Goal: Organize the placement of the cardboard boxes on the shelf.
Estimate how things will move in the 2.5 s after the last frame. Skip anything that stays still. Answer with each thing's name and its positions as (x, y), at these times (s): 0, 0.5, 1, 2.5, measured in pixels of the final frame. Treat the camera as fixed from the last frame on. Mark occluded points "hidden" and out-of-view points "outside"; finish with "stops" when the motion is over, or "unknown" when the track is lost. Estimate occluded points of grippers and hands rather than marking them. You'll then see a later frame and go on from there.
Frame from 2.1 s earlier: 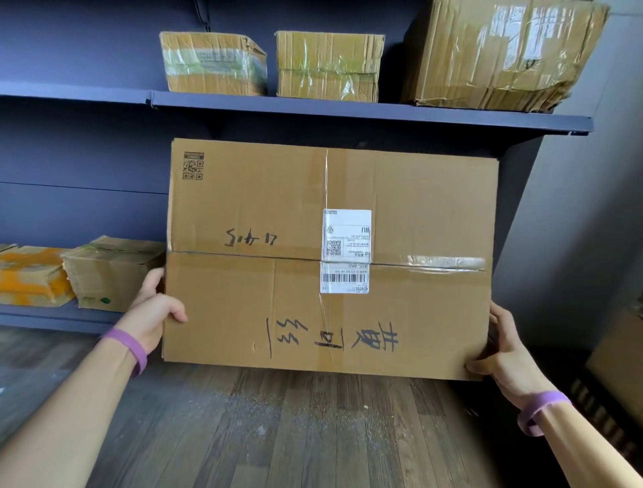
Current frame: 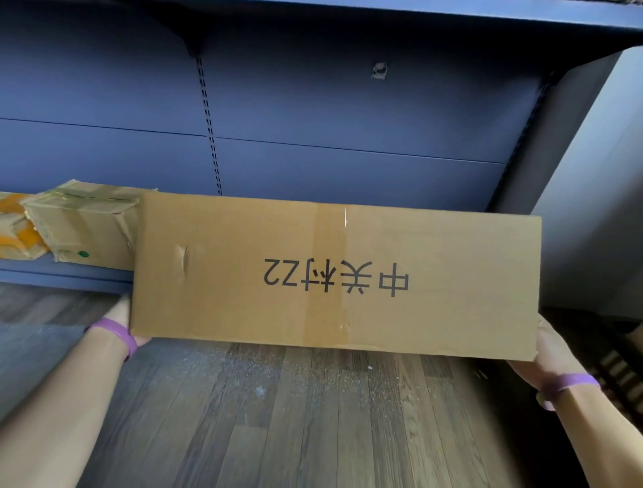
large brown cardboard box with Chinese writing: hidden hidden (330, 274) (329, 242)

